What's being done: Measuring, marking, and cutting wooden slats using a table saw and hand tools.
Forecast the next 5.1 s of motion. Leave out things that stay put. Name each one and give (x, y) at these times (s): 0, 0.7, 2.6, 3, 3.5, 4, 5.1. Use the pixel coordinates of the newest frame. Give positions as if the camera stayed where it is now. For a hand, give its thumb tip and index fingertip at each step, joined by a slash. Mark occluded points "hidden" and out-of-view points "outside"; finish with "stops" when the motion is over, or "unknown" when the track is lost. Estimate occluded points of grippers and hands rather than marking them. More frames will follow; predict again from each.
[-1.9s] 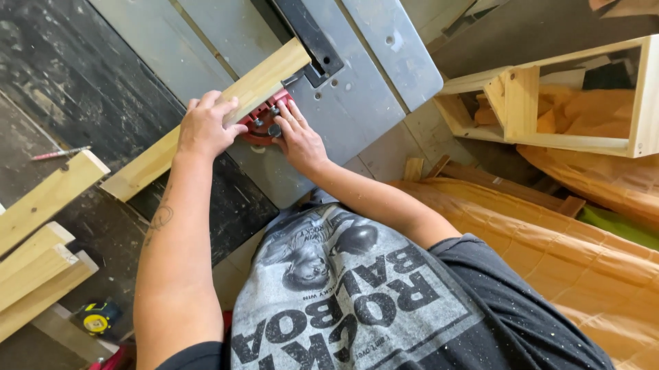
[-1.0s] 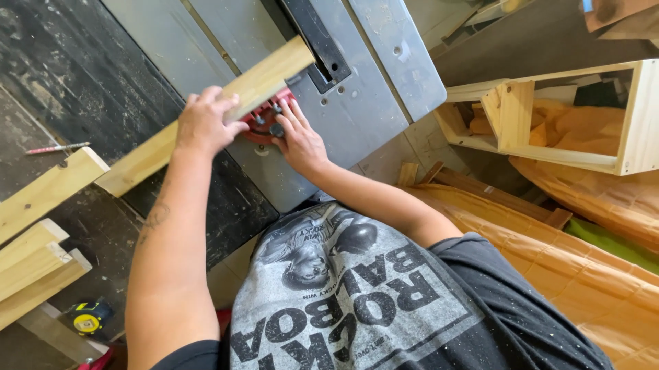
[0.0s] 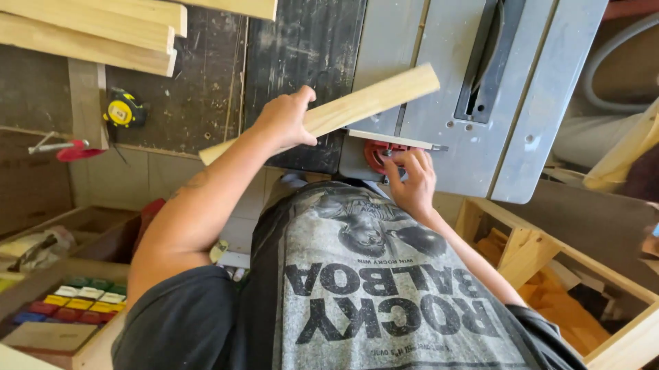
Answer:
short pine slat: (321, 117) (217, 79) (258, 105) stops
red miter gauge: (389, 154) (376, 151) stops
yellow and black tape measure: (124, 110) (124, 110) (297, 162) (261, 144) (330, 109) (392, 116) (380, 108)
pink pencil: hidden hidden hidden (217, 131) (137, 97) (153, 105) (307, 94)
left hand: (315, 147)/(313, 103) (146, 170)/(164, 173) (208, 12)/(218, 23) (237, 145)/(220, 132) (141, 92)/(135, 89) (158, 97)/(152, 93) (321, 96)/(318, 97)
right hand: (383, 161)/(391, 162) (222, 120)/(196, 46) (263, 167)/(277, 139) (221, 163)/(247, 128) (317, 113)/(320, 106) (381, 109)/(400, 110) (379, 111)/(378, 116)

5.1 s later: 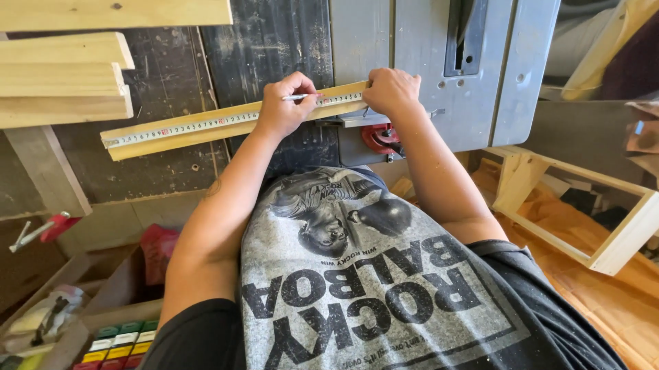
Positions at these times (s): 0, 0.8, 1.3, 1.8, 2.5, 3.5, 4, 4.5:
short pine slat: (245, 119) (245, 119) (245, 119) (245, 119) (287, 94) (360, 100) (385, 87) (395, 84)
red miter gauge: (383, 137) (383, 137) (383, 137) (383, 137) (383, 137) (383, 137) (423, 121) (426, 114)
yellow and black tape measure: (371, 86) (370, 86) (369, 86) (295, 109) (173, 148) (137, 152) stops
pink pencil: (298, 97) (301, 96) (299, 94) (290, 166) (123, 142) stops
left hand: (315, 97)/(313, 99) (317, 93)/(315, 96) (318, 91)/(314, 96) (311, 173)/(310, 171) (197, 147)/(156, 135) (320, 126)/(334, 82) (363, 107)/(368, 70) (402, 122)/(407, 71)
right hand: (374, 92)/(373, 96) (373, 90)/(371, 94) (371, 89)/(370, 93) (329, 122)/(323, 123) (267, 138)/(251, 89) (365, 121)/(358, 85) (407, 145)/(432, 122) (415, 133)/(428, 115)

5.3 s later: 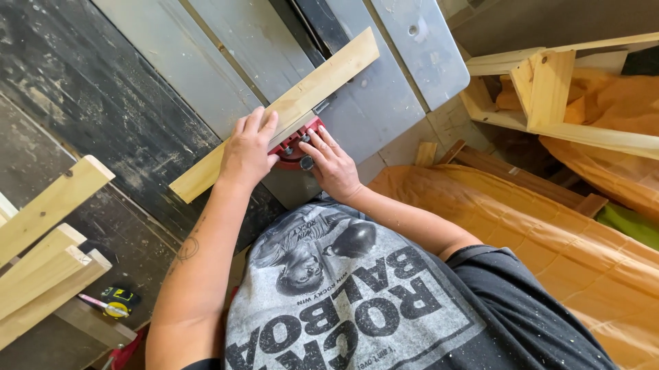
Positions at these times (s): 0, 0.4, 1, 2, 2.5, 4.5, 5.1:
short pine slat: (276, 116) (269, 105) (247, 112) (223, 105) (215, 95) outside hidden
red miter gauge: (295, 144) (289, 134) (283, 134) (273, 123) (269, 113) (291, 140) (291, 140)
left hand: (276, 158)/(274, 115) (266, 145)/(267, 106) (261, 139)/(262, 103) (254, 128)/(253, 91) (245, 118)/(245, 81) outside (12, 238)/outside
right hand: (305, 161)/(301, 143) (295, 156)/(293, 134) (293, 154)/(286, 126) (285, 146)/(278, 115) (279, 137)/(271, 105) (281, 197)/(280, 196) (241, 224)/(238, 218)

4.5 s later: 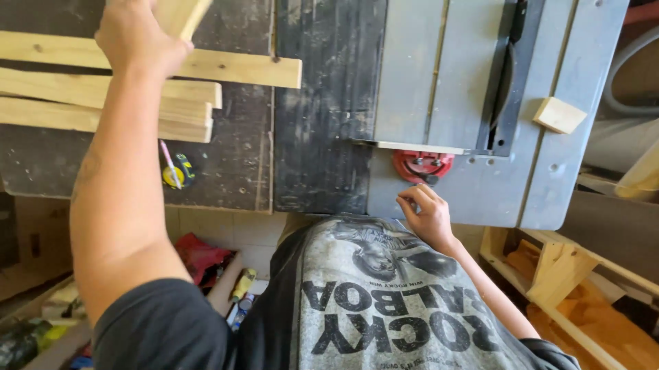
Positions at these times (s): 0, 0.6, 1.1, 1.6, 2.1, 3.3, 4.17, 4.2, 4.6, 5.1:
long pine slat: (67, 89) (67, 89) (67, 89) (76, 111) (97, 128) (196, 161) (341, 157) (345, 158) (338, 169) (365, 165)
red miter gauge: (423, 163) (423, 163) (423, 163) (423, 163) (423, 163) (423, 163) (427, 169) (428, 172) (423, 203) (425, 201)
left hand: (179, 47)/(155, 16) (202, 58)/(176, 31) (133, 130)/(122, 124) (132, 154)/(126, 149) (119, 123)/(134, 122) (252, 169)/(243, 154) (276, 186)/(267, 181) (279, 183)/(269, 182) (287, 179)/(285, 173) (333, 180)/(343, 151)
right hand: (399, 198)/(401, 197) (352, 193)/(356, 187) (284, 157)/(290, 143) (206, 138)/(196, 115) (221, 146)/(223, 165) (350, 231)/(352, 209) (421, 191)/(430, 179) (421, 191)/(430, 184) (417, 221)/(424, 214) (416, 224)/(435, 216)

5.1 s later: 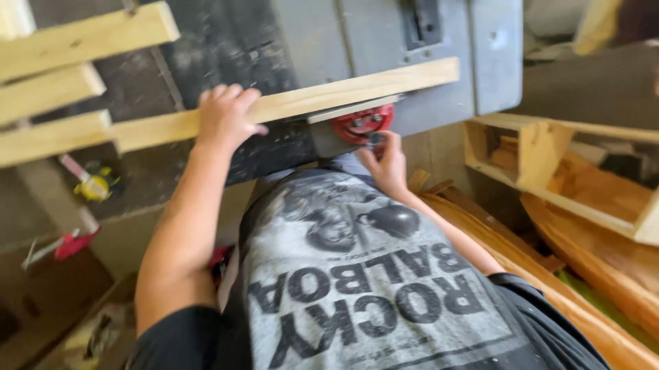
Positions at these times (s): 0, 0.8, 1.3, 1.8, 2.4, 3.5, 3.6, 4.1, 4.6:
yellow and black tape measure: (97, 185) (97, 185) (105, 184) (204, 216) (210, 138) (210, 138) (207, 139) (186, 137) (178, 139)
pink pencil: (80, 174) (75, 163) (62, 172) (196, 183) (199, 113) (197, 119) (192, 120) (167, 116) (168, 115)
left hand: (262, 135)/(256, 98) (86, 164)/(90, 170) (127, 184)/(83, 186) (217, 235)/(198, 199) (221, 154)/(200, 129) (227, 147)/(204, 130) (222, 148)/(199, 131) (197, 146)/(178, 131) (188, 145)/(173, 130)
right hand: (363, 149)/(380, 133) (262, 172)/(265, 172) (179, 200)/(177, 197) (212, 210)/(218, 195) (465, 92)/(474, 88) (267, 165)/(236, 121) (260, 148)/(234, 116) (258, 133)/(237, 113) (258, 131)/(235, 116)

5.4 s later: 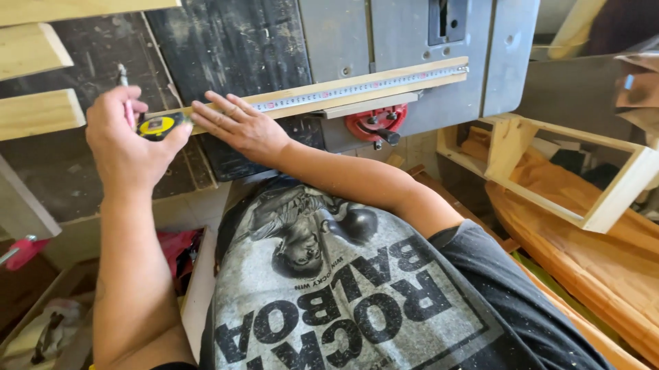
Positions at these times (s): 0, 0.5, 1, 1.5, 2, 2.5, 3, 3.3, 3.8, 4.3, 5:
long pine slat: (299, 101) (299, 101) (299, 101) (299, 101) (299, 101) (299, 101) (299, 101) (299, 101) (299, 101) (299, 101) (274, 97)
yellow and black tape measure: (160, 125) (154, 136) (154, 136) (154, 136) (154, 136) (154, 136) (202, 133) (223, 154) (233, 165) (248, 164) (67, 163)
pink pencil: (127, 96) (224, 98) (232, 110) (231, 109) (231, 109) (207, 84) (167, 127) (188, 147) (208, 156) (226, 153) (49, 180)
left hand: (184, 128)/(145, 98) (253, 92)/(247, 102) (254, 100)/(253, 104) (254, 98)/(252, 104) (253, 97)/(252, 104) (233, 100)/(229, 103) (217, 145)/(198, 125) (237, 165)/(218, 145) (243, 172)/(227, 156) (259, 175)/(245, 157) (115, 159)/(48, 157)
right hand: (233, 128)/(192, 117) (218, 131)/(214, 135) (217, 136)/(212, 137) (215, 137)/(209, 135) (214, 139)/(206, 134) (211, 140)/(201, 133) (247, 128)/(247, 114) (275, 141)/(274, 131) (343, 142)/(348, 127) (339, 165)/(345, 148) (272, 118)/(248, 96)

